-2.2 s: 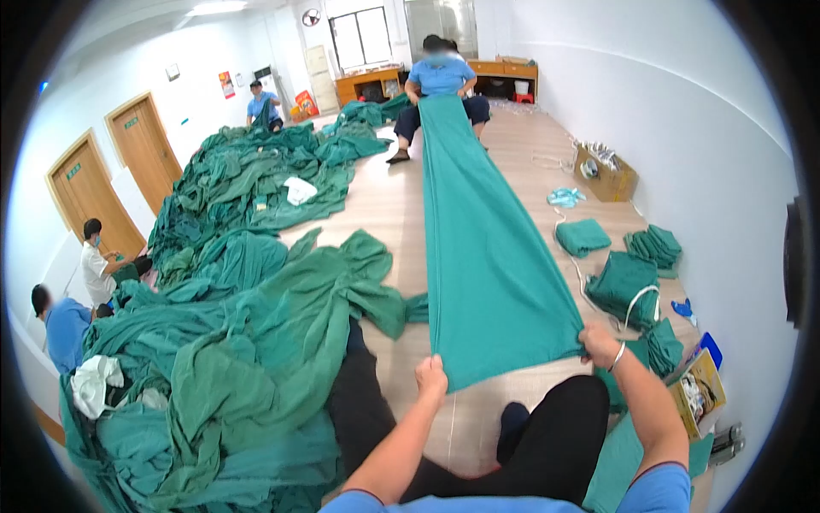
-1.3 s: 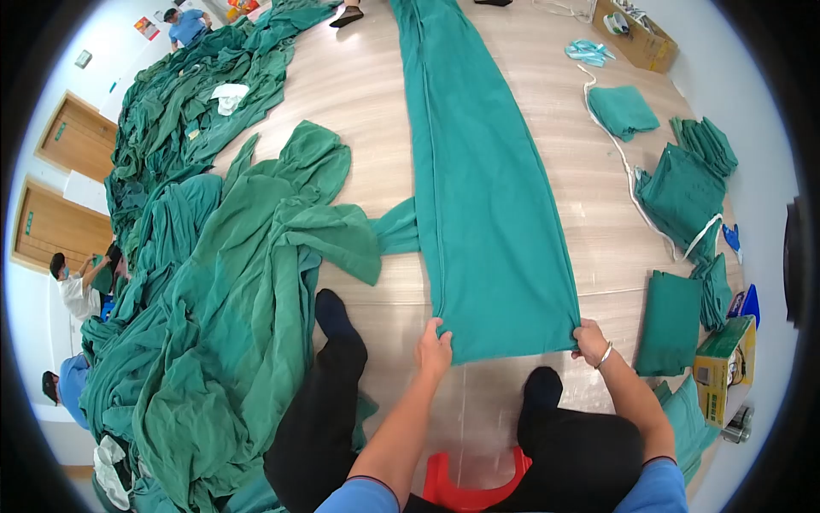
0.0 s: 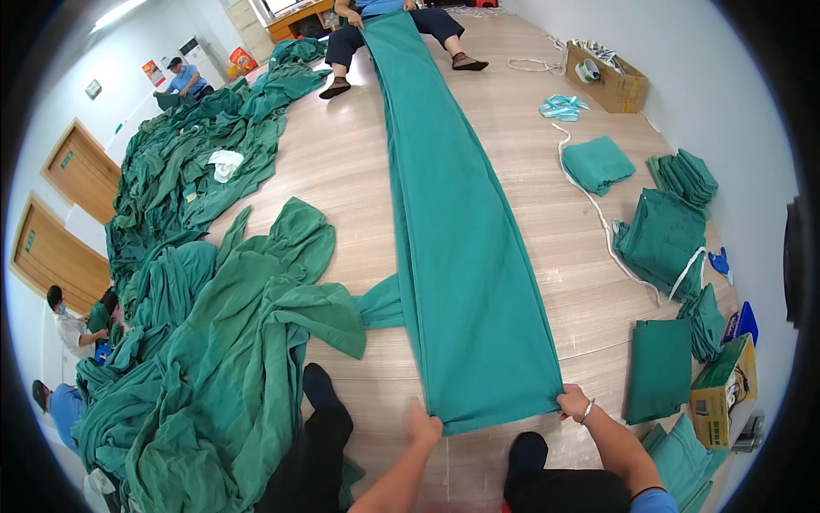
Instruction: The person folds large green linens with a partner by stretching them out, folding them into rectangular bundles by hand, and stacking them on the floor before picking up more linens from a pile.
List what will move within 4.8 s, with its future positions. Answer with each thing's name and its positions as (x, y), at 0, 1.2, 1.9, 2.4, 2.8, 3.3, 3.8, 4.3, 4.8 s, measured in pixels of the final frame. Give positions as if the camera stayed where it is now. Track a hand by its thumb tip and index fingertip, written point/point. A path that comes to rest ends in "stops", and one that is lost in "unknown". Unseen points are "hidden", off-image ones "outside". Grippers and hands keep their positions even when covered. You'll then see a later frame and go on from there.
teal linen sheet: (459, 231) (467, 270) (447, 213) (441, 199) (441, 193) (454, 227) (457, 218) (466, 213) (479, 265)
left hand: (433, 417)/(421, 401) (446, 356)/(474, 340) (417, 288)/(415, 283) (416, 302)/(396, 310) (417, 299)/(409, 303) (394, 283)/(404, 292) (422, 290)/(415, 291) (378, 211)/(373, 202) (444, 345)/(442, 343)
right hand: (558, 400)/(551, 397) (555, 399)/(544, 398) (523, 250)/(531, 242) (521, 274)/(531, 266) (519, 270)/(520, 270) (557, 260)/(554, 269) (529, 288)/(530, 281) (549, 177)/(540, 177) (550, 340)/(547, 334)

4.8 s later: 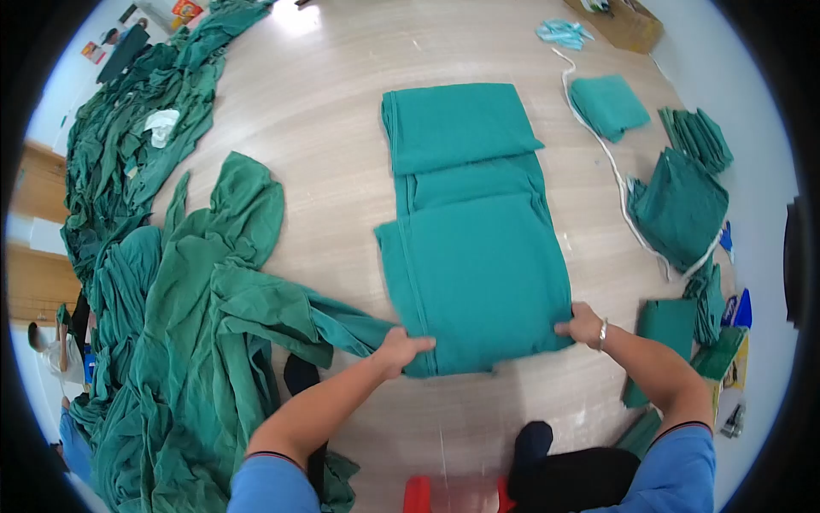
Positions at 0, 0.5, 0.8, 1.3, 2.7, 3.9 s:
teal linen sheet: (471, 231) (488, 294) (489, 293) (491, 300) (543, 386) hidden
large green linen drape with a slit: (205, 327) (205, 327) (205, 327) (205, 327) (205, 327) (200, 412)
left hand: (432, 341)/(428, 332) (429, 389)/(414, 390) (432, 386)/(420, 387) (428, 390)/(414, 390) (460, 391)/(452, 376) (217, 343)/(188, 335)
right hand: (557, 329)/(553, 317) (519, 244)/(514, 230) (517, 230)/(514, 227) (529, 282)/(527, 263) (578, 421)/(575, 407) (565, 457)/(570, 451)

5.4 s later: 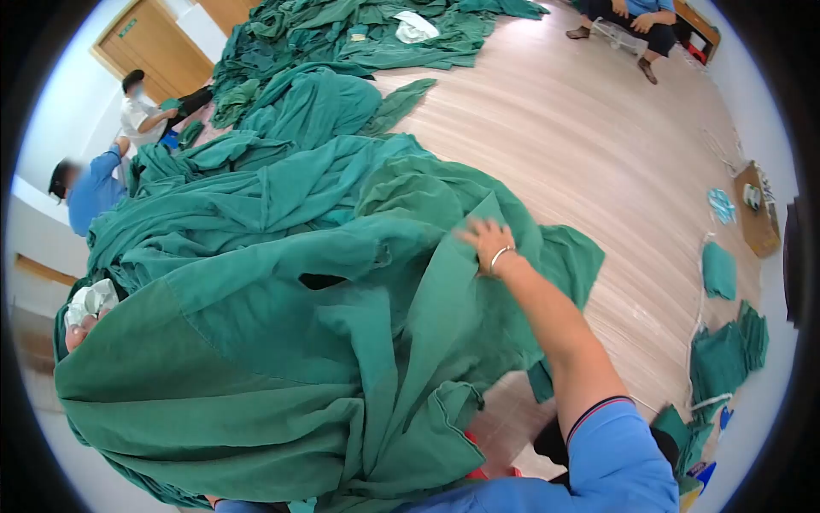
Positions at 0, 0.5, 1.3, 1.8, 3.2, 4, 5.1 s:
large green linen drape with a slit: (333, 346) (452, 423) (620, 169) (604, 186) (675, 111) (645, 160) (636, 146)
left hand: (127, 304)/(127, 291) (201, 301)/(188, 284) (564, 89)/(547, 80) (539, 212)/(510, 213) (470, 21)/(455, 2) (436, 181)/(428, 179) (387, 222)/(369, 213)
right hand: (482, 270)/(467, 235) (707, 363)/(701, 355) (655, 215)/(670, 197) (647, 273)/(664, 265) (780, 302)/(782, 294) (768, 345)/(764, 351) (744, 345)/(747, 338)

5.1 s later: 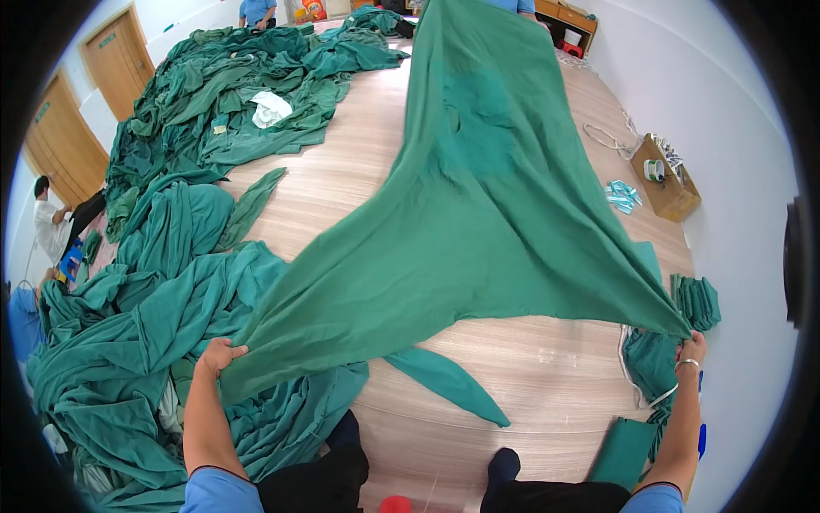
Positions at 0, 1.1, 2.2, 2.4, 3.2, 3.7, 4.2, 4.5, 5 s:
large green linen drape with a slit: (474, 205) (565, 250) (561, 248) (555, 243) (606, 322) (603, 385) (654, 257) (700, 204) (700, 261)
left hand: (243, 351)/(229, 342) (469, 356)/(467, 347) (480, 339)/(474, 330) (433, 280)/(428, 276) (435, 270)/(438, 251) (550, 336)/(532, 256) (484, 343)/(487, 334) (390, 277)/(391, 264) (281, 272)/(282, 258)
right hand: (686, 340)/(686, 333) (582, 360)/(579, 357) (553, 319)/(549, 302) (585, 308)/(568, 289) (699, 385)/(686, 402) (638, 261)/(611, 276) unknown

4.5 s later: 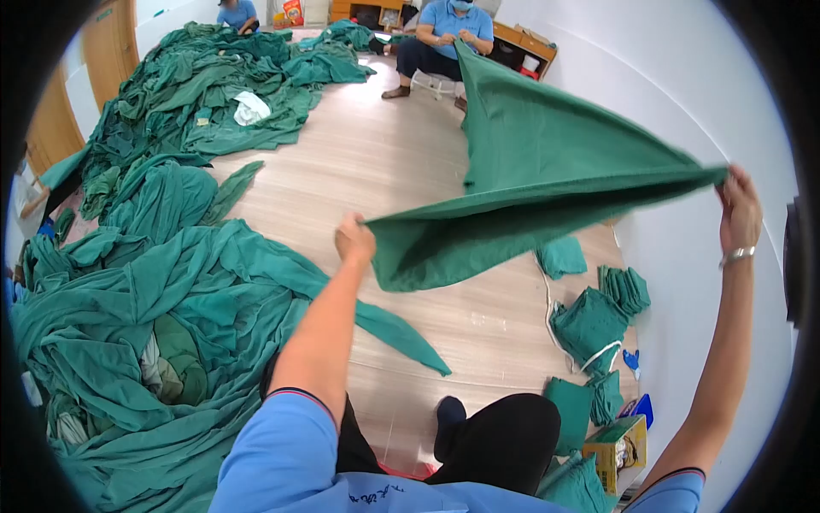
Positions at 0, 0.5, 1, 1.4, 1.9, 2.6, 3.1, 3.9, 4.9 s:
large green linen drape with a slit: (538, 160) (526, 179) (489, 180) (483, 181) (480, 206) (489, 155) (447, 178) (427, 215) (438, 238)
left hand: (359, 225)/(360, 217) (286, 217)/(288, 207) (255, 222)/(251, 221) (258, 246)/(252, 245) (262, 259)/(257, 257) (219, 212)/(220, 207) (231, 272)/(232, 265) (290, 292)/(295, 286) (296, 295)/(300, 289)
right hand: (732, 177)/(728, 164) (724, 250)/(725, 241) (687, 266)/(690, 261) (685, 259)/(688, 254) (669, 286)/(670, 279) (653, 285)/(652, 277) (595, 324)/(591, 322) (519, 341)/(515, 341) (513, 334)/(511, 335)

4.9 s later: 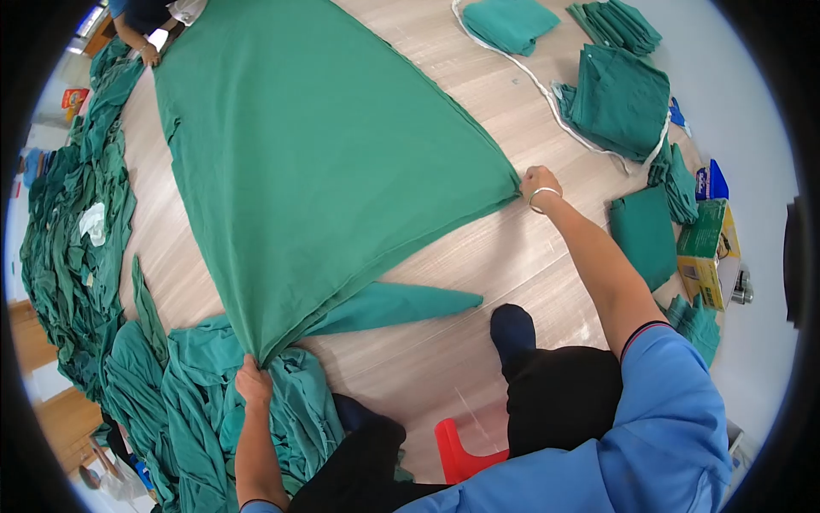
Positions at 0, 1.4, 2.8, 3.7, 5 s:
large green linen drape with a slit: (314, 147) (258, 147) (172, 248) (210, 243) (226, 215)
left hand: (257, 373)/(254, 365) (267, 371)/(265, 366) (353, 302)/(325, 271) (355, 307)/(353, 300) (258, 335)/(240, 332)
right hand: (528, 181)/(526, 180) (399, 154)/(374, 120) (133, 462)/(120, 442) (190, 440)/(190, 431) (285, 361)/(274, 356)

